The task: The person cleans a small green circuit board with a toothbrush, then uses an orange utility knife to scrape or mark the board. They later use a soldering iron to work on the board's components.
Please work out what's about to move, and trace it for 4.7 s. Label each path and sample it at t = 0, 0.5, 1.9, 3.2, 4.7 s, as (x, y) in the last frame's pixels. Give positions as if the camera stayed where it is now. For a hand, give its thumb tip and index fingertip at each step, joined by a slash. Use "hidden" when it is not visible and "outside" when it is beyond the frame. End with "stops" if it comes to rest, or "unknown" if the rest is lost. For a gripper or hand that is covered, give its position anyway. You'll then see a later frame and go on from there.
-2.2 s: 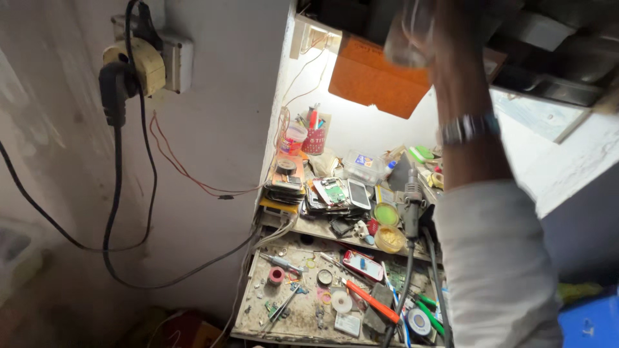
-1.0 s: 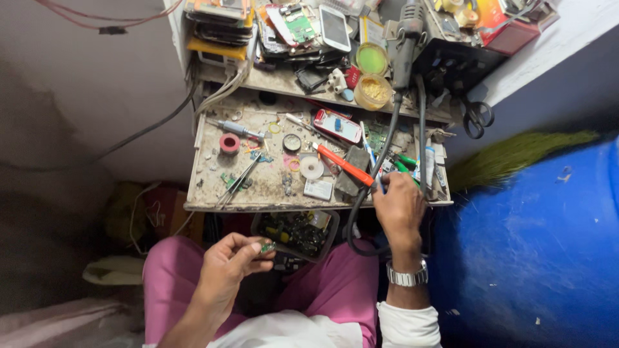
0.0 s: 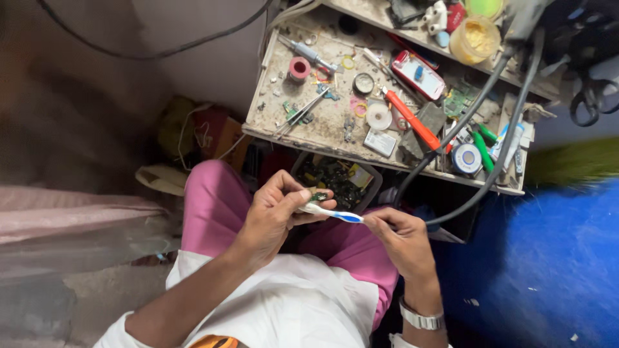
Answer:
small green circuit board: (318, 197) (308, 183) (297, 172) (292, 167) (294, 174)
blue and white toothbrush: (343, 217) (328, 207) (324, 194) (305, 215) (307, 216)
left hand: (303, 190)/(299, 191) (290, 186)/(289, 187) (281, 180)/(282, 178) (285, 188)/(292, 153) (278, 187)/(289, 143)
right hand: (376, 221)/(372, 222) (356, 217)/(350, 217) (329, 225)/(323, 223) (327, 229)/(313, 234) (329, 229)/(320, 232)

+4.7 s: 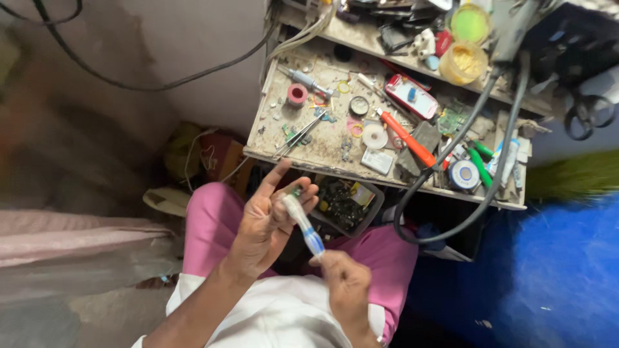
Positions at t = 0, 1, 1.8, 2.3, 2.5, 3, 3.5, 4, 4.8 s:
small green circuit board: (295, 193) (300, 214) (297, 202) (306, 211) (309, 217) (308, 224) stops
blue and white toothbrush: (309, 235) (331, 240) (330, 240) (355, 221) (337, 207) (335, 206) (332, 209) (328, 209) (361, 222)
left hand: (279, 206)/(290, 164) (285, 209)/(307, 207) (287, 191)/(305, 200) (298, 193)/(305, 215) (304, 199)/(305, 222) (302, 205)/(305, 229) (302, 208)/(303, 224) (312, 216)/(311, 227) (307, 206)/(307, 225)
right hand: (331, 248)/(322, 252) (344, 258)/(343, 236) (338, 254)/(339, 233) (347, 250)/(338, 244) (324, 242)/(320, 237) (319, 239)/(313, 239) (312, 241)/(308, 238) (314, 240)/(311, 240) (335, 248)/(333, 245)

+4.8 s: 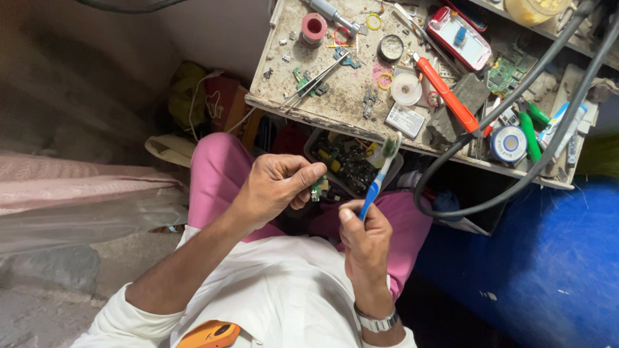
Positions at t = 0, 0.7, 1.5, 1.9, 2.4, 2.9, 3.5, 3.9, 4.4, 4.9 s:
small green circuit board: (318, 188) (312, 177) (305, 166) (304, 166) (313, 175) (325, 195) (326, 194) (325, 193) (334, 161) (341, 111)
blue and white toothbrush: (375, 187) (348, 205) (332, 204) (332, 216) (375, 200) (366, 171) (370, 176) (359, 173) (403, 172) (517, 89)
left hand: (318, 167)/(316, 187) (307, 159)/(312, 173) (299, 153)/(310, 165) (295, 151)/(308, 164) (305, 153)/(310, 175) (322, 178)/(325, 188) (316, 212)/(326, 179) (317, 212)/(322, 179) (330, 180)/(333, 141) (338, 126)/(339, 92)
right hand: (345, 212)/(342, 209) (348, 226)/(356, 210) (336, 221)/(344, 204) (335, 222)/(343, 203) (365, 224)/(360, 213) (338, 197)/(333, 203) (339, 200)/(333, 205) (330, 204)/(324, 203) (375, 194)/(367, 182) (491, 133)/(503, 115)

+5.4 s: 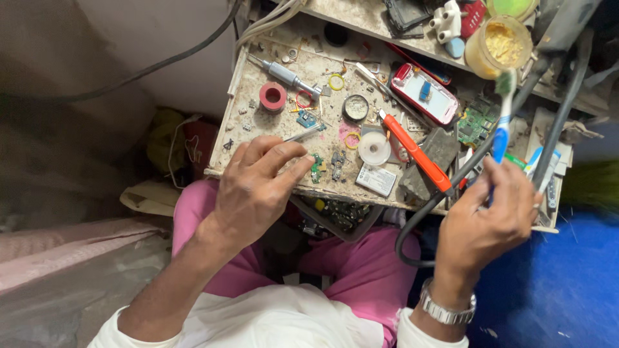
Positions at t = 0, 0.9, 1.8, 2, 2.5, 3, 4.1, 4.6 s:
blue and white toothbrush: (501, 138) (440, 132) (432, 132) stops
orange utility knife: (417, 153) (440, 158) (368, 244) (385, 238) (369, 221) (382, 221) (402, 176) (404, 177)
metal tweezers: (293, 138) (277, 147) (277, 147) hidden hidden hidden hidden hidden
left hand: (294, 174)/(310, 157) (312, 172)/(317, 160) (317, 181)/(322, 167) (316, 184)/(327, 169) (315, 184)/(328, 167) (317, 182)/(328, 165) (347, 111)/(388, 55) (348, 107)/(391, 55)
right hand: (486, 178)/(490, 161) (449, 177)/(457, 180) (382, 286)/(387, 230) (369, 242)/(380, 219) (358, 212)/(362, 200) (372, 206)/(375, 193) (389, 152)/(395, 136) (392, 157)/(401, 140)

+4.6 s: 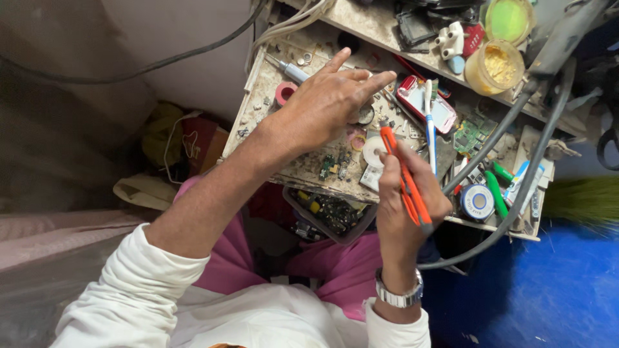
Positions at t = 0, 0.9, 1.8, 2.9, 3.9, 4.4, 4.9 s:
orange utility knife: (406, 178) (373, 226) (375, 224) (377, 223) (360, 236) stops
left hand: (349, 114)/(394, 68) (297, 179)/(319, 174) (299, 181)/(318, 174) (300, 180)/(318, 174) (320, 189)/(325, 167) (325, 185)/(323, 168) (323, 185)/(322, 168)
right hand: (391, 162)/(400, 147) (354, 213)/(359, 202) (355, 211)/(360, 201) (357, 209)/(363, 198) (348, 216)/(358, 211) (346, 217)/(355, 212) (343, 217)/(353, 211)

